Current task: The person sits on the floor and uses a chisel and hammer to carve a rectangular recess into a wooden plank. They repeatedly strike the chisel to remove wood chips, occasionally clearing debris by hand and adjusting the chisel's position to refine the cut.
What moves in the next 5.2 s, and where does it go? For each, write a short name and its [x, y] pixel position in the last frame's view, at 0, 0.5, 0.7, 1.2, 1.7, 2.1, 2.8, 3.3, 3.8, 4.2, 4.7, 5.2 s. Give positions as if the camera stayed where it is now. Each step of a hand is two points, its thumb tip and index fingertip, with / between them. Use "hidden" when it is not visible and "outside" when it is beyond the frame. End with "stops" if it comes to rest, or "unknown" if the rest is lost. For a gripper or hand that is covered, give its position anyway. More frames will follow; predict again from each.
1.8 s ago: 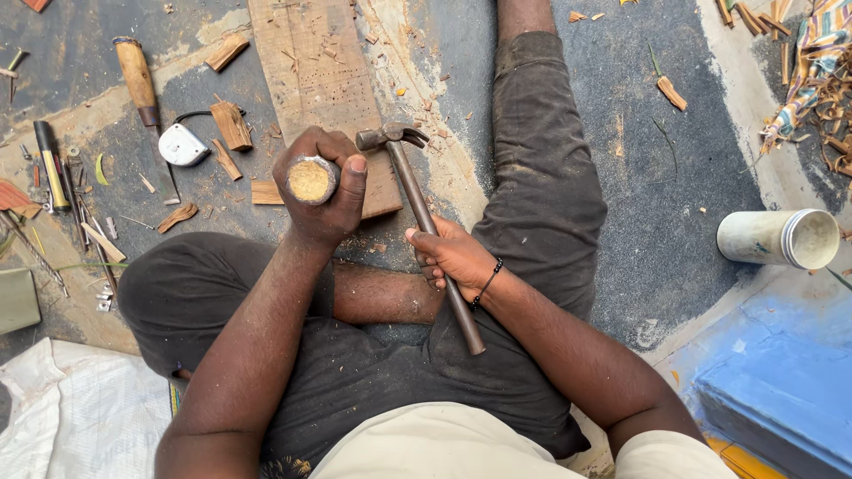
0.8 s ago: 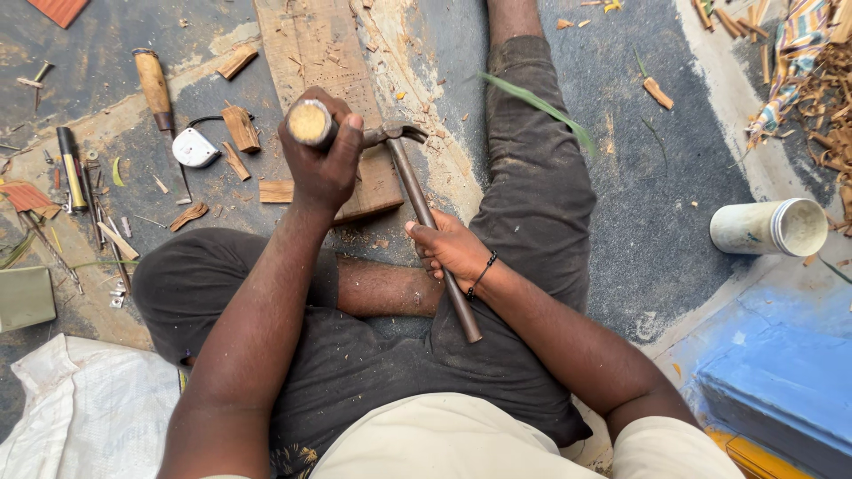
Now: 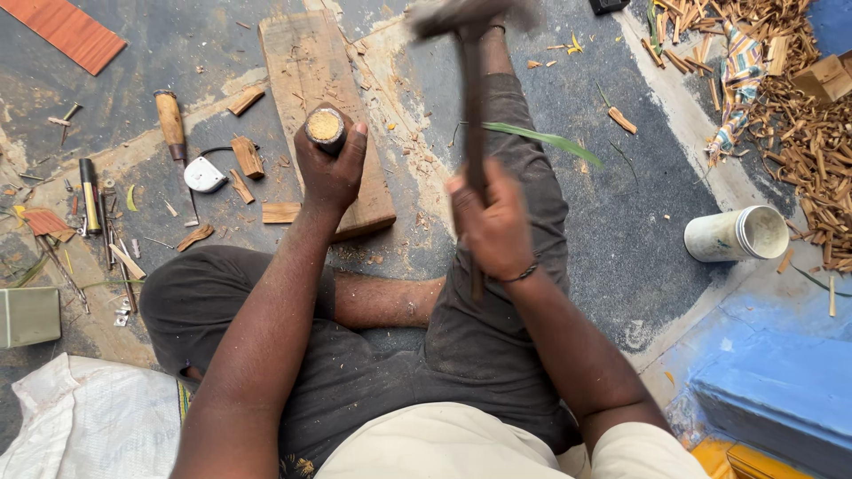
claw hammer: [474, 120] [431, 127] [433, 96] [275, 84] [269, 84] [269, 84] [269, 84] [278, 87] [303, 101] [321, 112] [334, 124] [334, 123]
wide chisel with black handle: [326, 132] [341, 134] [301, 147] [265, 129] [248, 114] [251, 112] [301, 135] [214, 125] [329, 125] [272, 122] [306, 129] [329, 108]
long green leaf: [546, 138] [546, 138] [546, 138] [546, 138] [546, 138] [501, 88] [641, 80] stops
left hand: [362, 125]/[353, 139] [374, 130]/[362, 136] [324, 125]/[306, 132] [275, 104]/[256, 121] [274, 99]/[258, 114] [282, 105]/[273, 111] [315, 147]/[304, 139] [260, 121]/[231, 92] [331, 149]/[324, 122] [321, 162]/[311, 139] [338, 173]/[325, 161] [342, 163]/[334, 144]
right hand: [453, 179]/[456, 190] [493, 131]/[511, 121] [468, 149]/[483, 131] [346, 145]/[343, 119] [621, 145]/[624, 132] [487, 142]/[476, 126] [475, 89]/[473, 83] [381, 171]/[377, 143] [393, 170]/[395, 161] [392, 173]/[399, 168] stops

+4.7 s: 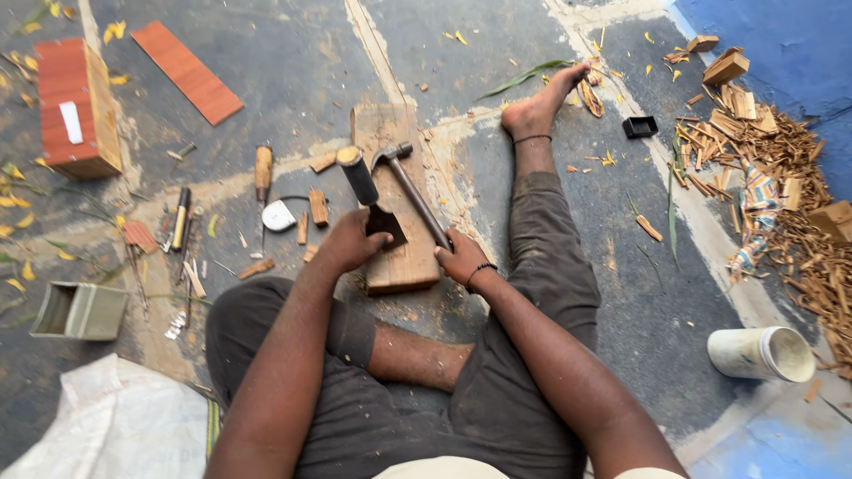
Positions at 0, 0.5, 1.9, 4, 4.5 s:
claw hammer: [415, 197] [415, 196] [488, 140] hidden [483, 195]
wide chisel with black handle: [367, 196] [392, 182] [395, 182] [403, 184] [410, 205]
left hand: [388, 237]/[376, 224] [394, 229]/[389, 211] [395, 226]/[396, 206] [400, 231]/[401, 201] [401, 240]/[404, 222]
right hand: [436, 249]/[443, 247] [434, 247]/[439, 245] [492, 212]/[492, 226] unknown

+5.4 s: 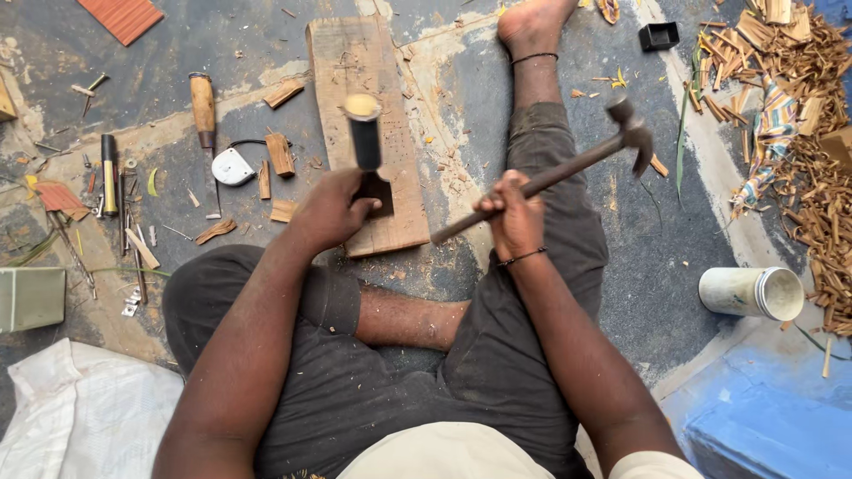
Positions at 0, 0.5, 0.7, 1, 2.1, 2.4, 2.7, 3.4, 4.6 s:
claw hammer: [552, 177] [571, 176] [603, 151] [578, 175] [570, 155] [562, 150] [543, 142] [838, 110] [463, 228]
wide chisel with black handle: [369, 157] [382, 163] [387, 166] [386, 167] [393, 169] [392, 171] [392, 174] [398, 178] [373, 147]
left hand: [375, 200]/[370, 180] [387, 203]/[376, 190] [388, 204]/[376, 195] [388, 208]/[377, 195] [389, 209]/[376, 201] [389, 208]/[377, 200] [389, 212]/[379, 204] [388, 215]/[384, 205] [376, 194]/[364, 158]
right hand: [513, 169]/[510, 182] [555, 163]/[545, 173] [575, 166]/[586, 160] [569, 163]/[552, 171] [558, 173]/[537, 181] [540, 180]/[531, 184] [519, 192]/[528, 187] [645, 140]/[632, 146] [456, 235]/[461, 245]

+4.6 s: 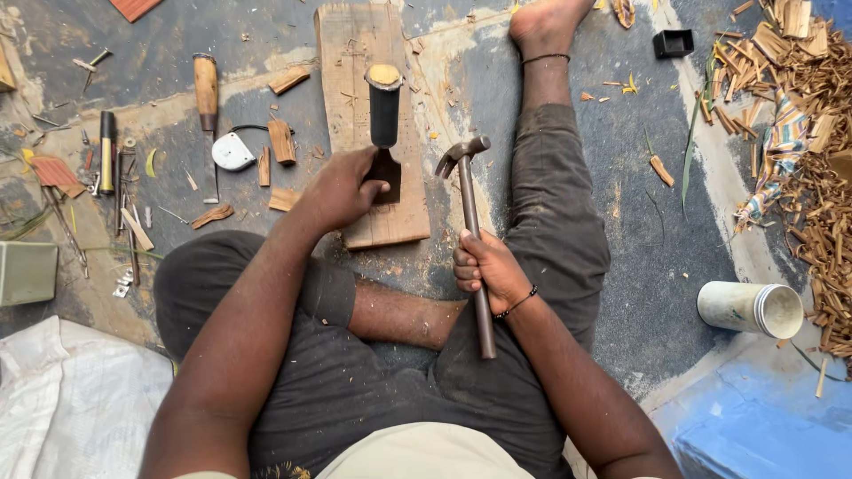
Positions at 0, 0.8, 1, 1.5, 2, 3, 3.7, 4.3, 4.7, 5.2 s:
claw hammer: [471, 226] [498, 191] [650, 84] [619, 52] [635, 35] [499, 155] [480, 205] [585, 158] [541, 138] [507, 186]
wide chisel with black handle: [383, 137] [387, 135] [394, 139] [399, 140] [402, 134] [417, 209] [405, 151] [407, 162] [411, 171] [427, 182]
left hand: [384, 186]/[373, 148] [386, 186]/[381, 145] [390, 187]/[385, 151] [392, 186]/[391, 144] [395, 182]/[391, 140] [391, 203]/[399, 192] [399, 191]/[398, 169] [400, 199]/[395, 189] [399, 203]/[396, 191] [389, 207]/[393, 197]
right hand: [463, 233]/[468, 244] [485, 208]/[485, 224] [633, 78]/[607, 114] outside outside [476, 183]/[487, 190] [466, 212]/[472, 216] [540, 208]/[539, 213] [584, 174]/[600, 171] [548, 204]/[561, 190]

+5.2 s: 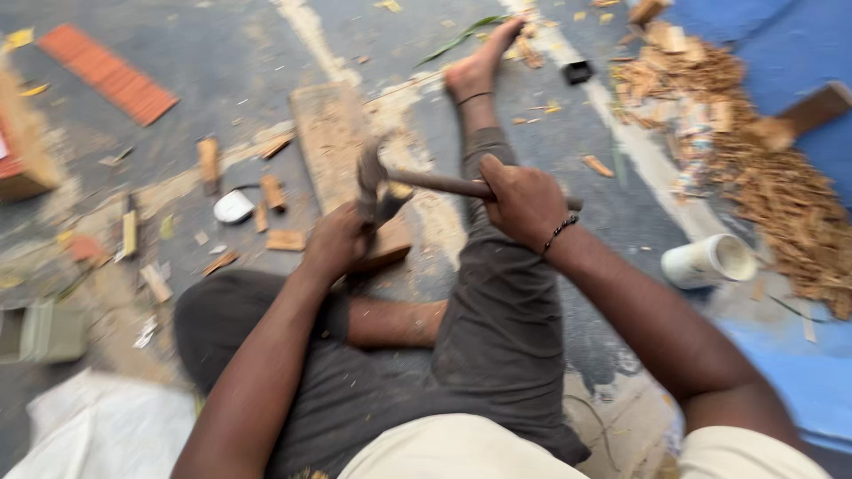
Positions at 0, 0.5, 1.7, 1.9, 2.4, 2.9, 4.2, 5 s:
claw hammer: [446, 185] [451, 211] [460, 181] [450, 190] [453, 206] [440, 198] [426, 210] [427, 216]
wide chisel with black handle: [389, 204] [314, 157] [350, 160] [332, 159] [325, 209] [348, 200] [346, 158] [347, 157]
left hand: [359, 229]/[362, 220] [344, 191]/[341, 179] [339, 184]/[340, 151] [343, 184]/[334, 159] [335, 185]/[332, 177] [347, 203]/[344, 196] [363, 200]/[359, 188] [364, 204]/[355, 191]
right hand: [483, 195]/[489, 180] [437, 225]/[443, 234] [430, 215]/[429, 219] [439, 225]/[436, 225] [443, 236]/[448, 227] [432, 240]/[439, 229] [427, 248]/[429, 241] [426, 253]/[428, 245]

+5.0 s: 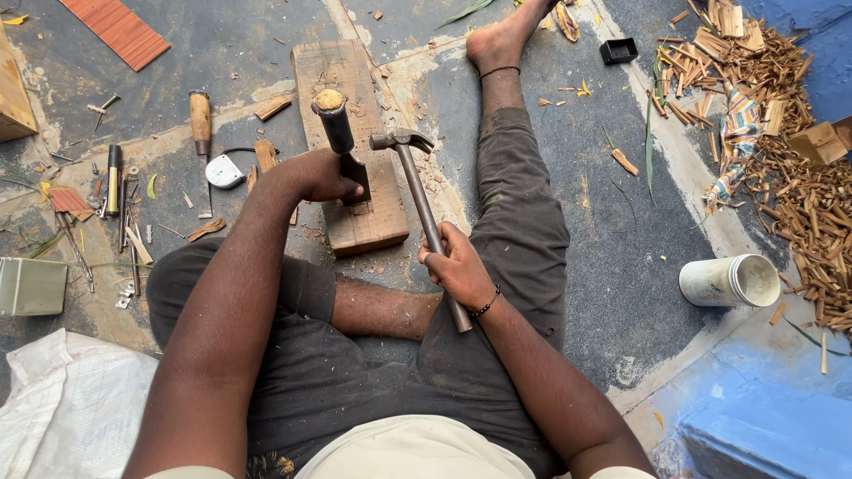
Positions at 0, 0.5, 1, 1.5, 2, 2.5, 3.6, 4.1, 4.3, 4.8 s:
claw hammer: [425, 213] [458, 177] [429, 221] [433, 252] [441, 335] [430, 253] [424, 260] [455, 216] [501, 219] [511, 214]
wide chisel with black handle: [341, 141] [359, 174] [364, 196] [366, 219] [370, 226] [362, 225] hidden [348, 228] [319, 189] [366, 188]
left hand: [357, 194]/[349, 177] [363, 195]/[356, 192] [377, 202]/[359, 192] [355, 211]/[357, 203] [351, 212]/[360, 198] [351, 210]/[360, 198] [344, 205]/[358, 197] [347, 198]/[357, 185] [343, 194]/[350, 181] [359, 207]/[355, 201]
right hand: [421, 254]/[424, 244] [441, 233]/[447, 232] [463, 245]/[477, 237] [475, 270]/[487, 270] [464, 296]/[480, 295] [473, 271]/[484, 271] [459, 273]/[471, 272] [473, 250]/[488, 247] [494, 245]/[501, 244] [504, 232]/[508, 239]

